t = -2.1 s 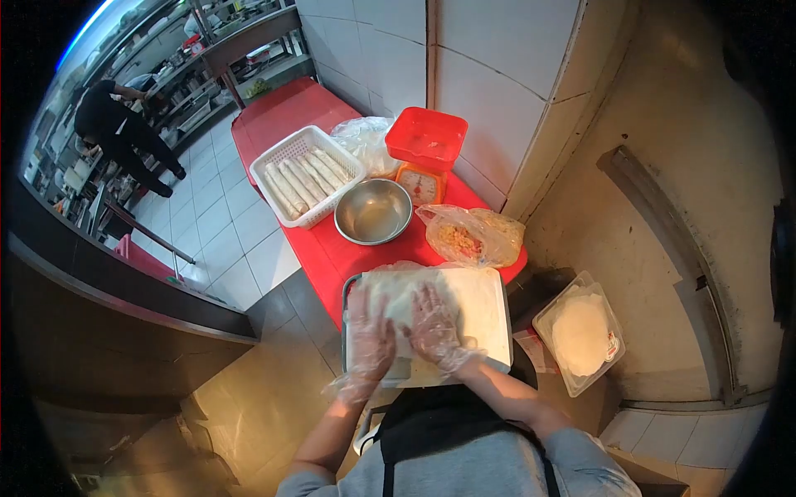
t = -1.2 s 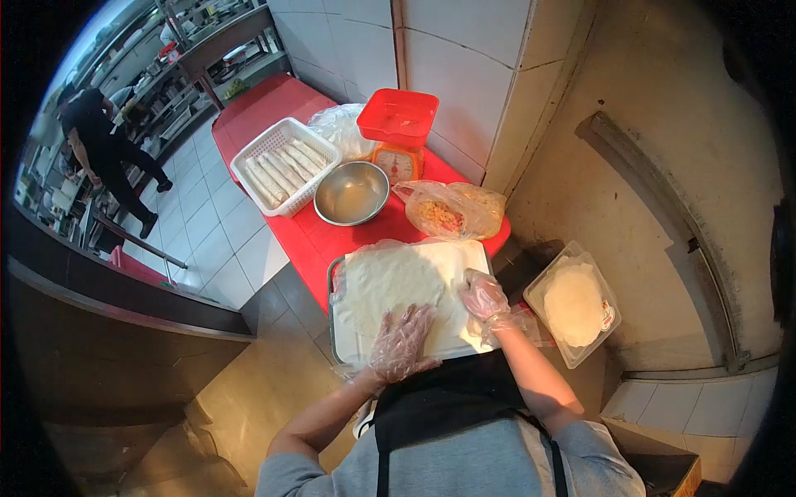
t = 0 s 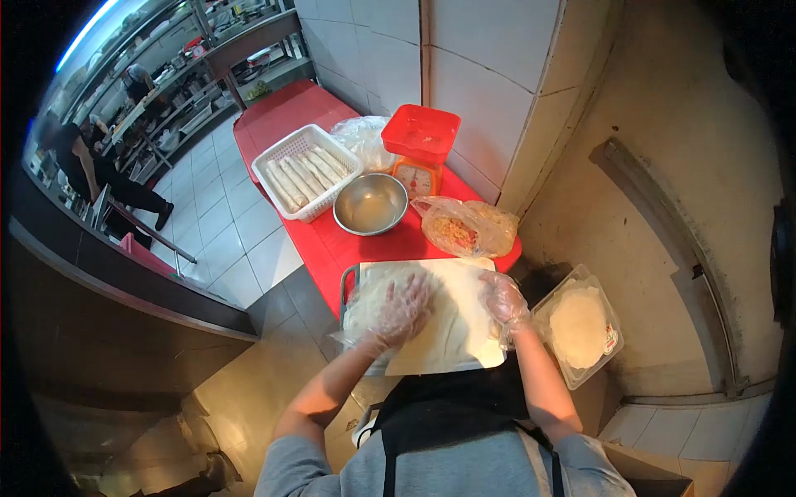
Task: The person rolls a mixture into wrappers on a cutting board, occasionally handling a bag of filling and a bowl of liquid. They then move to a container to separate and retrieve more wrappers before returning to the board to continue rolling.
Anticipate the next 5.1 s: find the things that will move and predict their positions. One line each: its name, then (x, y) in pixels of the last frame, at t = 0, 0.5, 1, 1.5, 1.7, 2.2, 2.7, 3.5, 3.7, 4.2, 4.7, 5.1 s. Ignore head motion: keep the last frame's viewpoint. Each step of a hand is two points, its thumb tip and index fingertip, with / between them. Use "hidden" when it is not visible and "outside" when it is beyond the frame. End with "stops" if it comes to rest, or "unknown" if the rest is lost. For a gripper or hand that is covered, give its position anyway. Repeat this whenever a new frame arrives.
left hand: (426, 316)/(428, 289) (456, 333)/(457, 303) (452, 296)/(446, 269) (441, 211)/(443, 208) (447, 209)/(451, 203) (441, 216)/(446, 215) (445, 207)/(453, 200) (449, 237)/(453, 228) (444, 235)/(436, 223) (444, 221)/(439, 221) (445, 222)/(446, 212) (437, 226)/(441, 215)
right hand: (485, 291)/(482, 277) (453, 249)/(460, 246) (462, 238)/(467, 235) (467, 230)/(466, 220) (466, 228)/(460, 215) (470, 229)/(466, 217) (471, 221)/(466, 214) (450, 236)/(449, 229) (459, 235)/(460, 227) (467, 230)/(464, 221) (456, 235)/(455, 228) (458, 215)/(445, 203)

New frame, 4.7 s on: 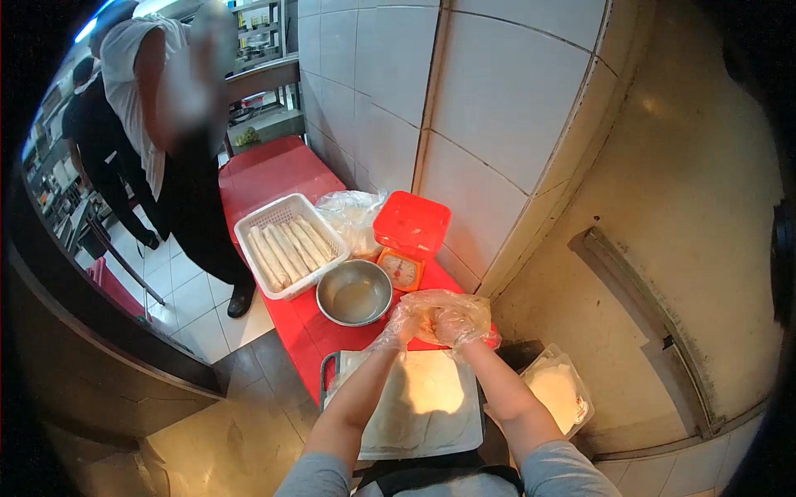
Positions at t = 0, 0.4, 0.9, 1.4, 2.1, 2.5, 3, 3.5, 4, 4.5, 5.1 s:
clear plastic bag of filling: (446, 316) (446, 316) (440, 325) (430, 330) (445, 322) (445, 322) (445, 322) (437, 315) (443, 320) stops
portion of orange-brown filling: (428, 326) (441, 319) (402, 339) (393, 346) (369, 312) (373, 209) (405, 227) (400, 220) (404, 225) (426, 234) (412, 216)
left hand: (426, 311)/(426, 301) (417, 315)/(421, 304) (374, 329)/(407, 323) (365, 341)/(395, 335) (348, 322)/(382, 314) (399, 202)/(396, 194) (435, 212)/(429, 189) (445, 325)/(444, 320) (418, 216)/(414, 207) (436, 246)/(443, 236) (439, 212)/(436, 215)
right hand: (436, 325)/(435, 318) (445, 316)/(432, 302) (408, 363)/(397, 340) (432, 368)/(428, 364) (571, 379)/(566, 371) (618, 430)/(614, 422) (624, 431)/(617, 422) (620, 422)/(613, 419) (602, 419)/(599, 417) (597, 420)/(594, 418) (583, 400)/(580, 395)

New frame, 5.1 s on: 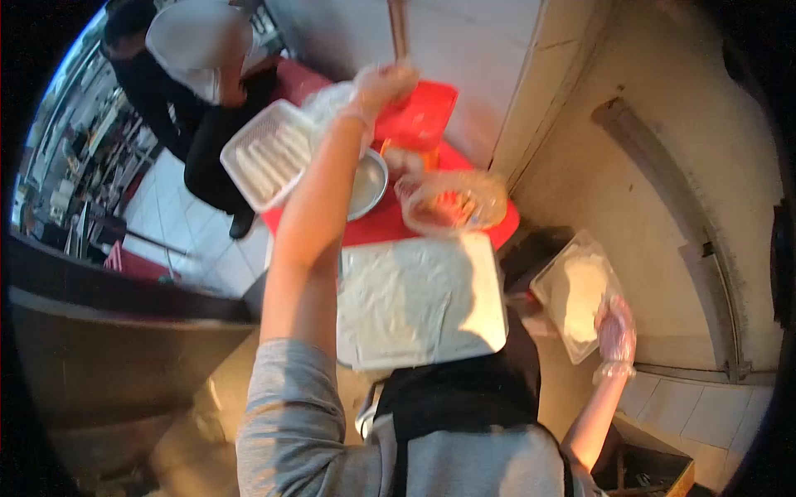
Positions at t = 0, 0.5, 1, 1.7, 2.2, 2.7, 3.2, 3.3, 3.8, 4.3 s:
portion of orange-brown filling: (398, 92) (424, 304) (413, 312) (407, 320) (395, 322) (388, 324) (377, 325) (379, 323) (393, 323) (409, 318)
left hand: (418, 77)/(418, 81) (434, 320)/(435, 297) (411, 323)/(410, 308) (410, 331)/(408, 315) (389, 332)/(384, 317) (383, 342)/(381, 319) (369, 343)/(364, 320) (371, 338)/(366, 318) (389, 343)/(384, 316) (401, 340)/(400, 318)
right hand: (617, 302)/(613, 295) (433, 318)/(424, 286) (431, 317)/(424, 302) (417, 332)/(414, 317) (411, 331)/(412, 312) (396, 331)/(396, 316) (387, 332)/(387, 313) (385, 330)/(385, 312) (405, 332)/(409, 324) (428, 329)/(428, 312)

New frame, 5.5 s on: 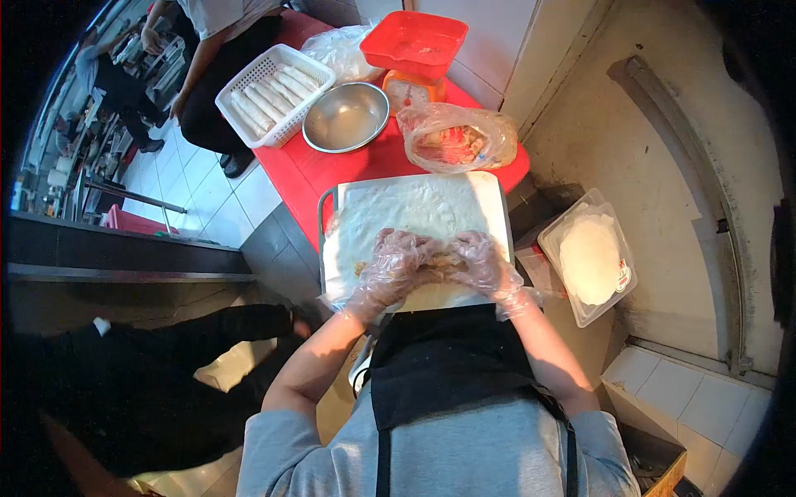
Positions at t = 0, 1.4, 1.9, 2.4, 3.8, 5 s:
thin white spring roll wrapper: (408, 234) (408, 234) (408, 234) (408, 234) (408, 234) (389, 244)
portion of orange-brown filling: (429, 265) (389, 265) (411, 265) (420, 264) (409, 265) (413, 265)
left hand: (434, 269)/(435, 255) (371, 281)/(367, 246) (398, 279)/(398, 256) (407, 279)/(407, 258) (365, 279)/(364, 261) (401, 311)/(402, 291)
right hand: (451, 271)/(450, 251) (414, 272)/(420, 256) (434, 270)/(434, 253) (454, 271)/(452, 252) (465, 276)/(459, 254) (440, 307)/(435, 287)

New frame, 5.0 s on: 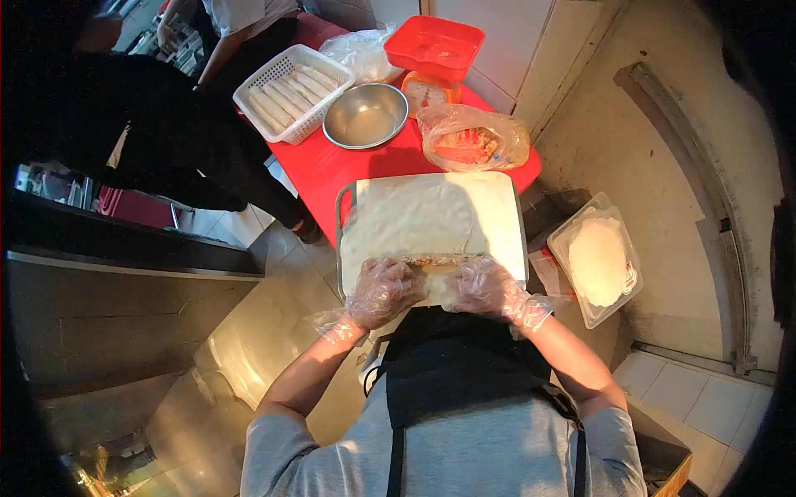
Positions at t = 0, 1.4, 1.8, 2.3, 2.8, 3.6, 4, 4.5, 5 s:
left hand: (418, 305)/(419, 285) (435, 294)/(439, 285) (430, 277)/(444, 253) (423, 262)/(426, 220) (417, 265)/(420, 240) (396, 270)/(396, 248) (461, 263)/(463, 249) (428, 267)/(423, 251) (420, 268)/(416, 255)
right hand: (456, 302)/(451, 283) (455, 279)/(454, 270) (449, 225)/(456, 223) (446, 259)/(442, 240) (455, 260)/(453, 245) (451, 259)/(450, 244) (474, 263)/(478, 251) (453, 267)/(453, 250) (446, 261)/(453, 254)

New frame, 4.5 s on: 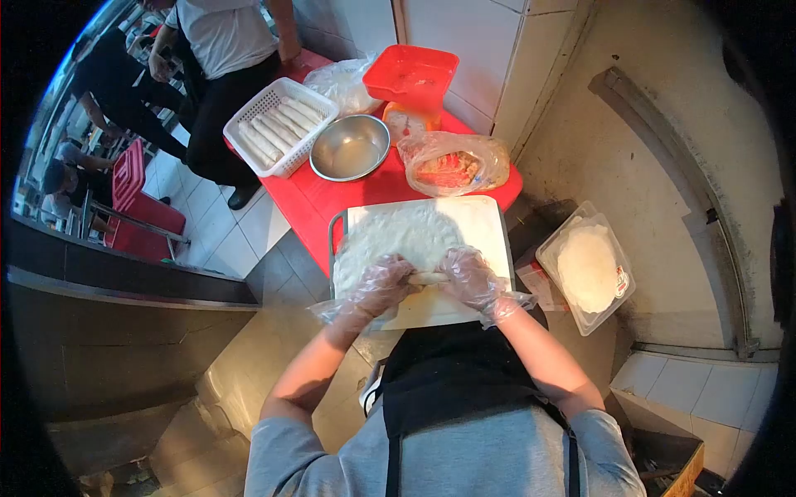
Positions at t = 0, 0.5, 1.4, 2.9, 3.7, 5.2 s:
left hand: (417, 290)/(412, 275) (409, 292)/(405, 280) (392, 281)/(392, 268) (439, 279)/(440, 265) (433, 306)/(429, 275) (357, 258)/(333, 250)
right hand: (442, 288)/(440, 272) (435, 283)/(441, 276) (411, 280)/(409, 263) (459, 278)/(455, 262) (446, 285)/(433, 268) (382, 271)/(368, 259)

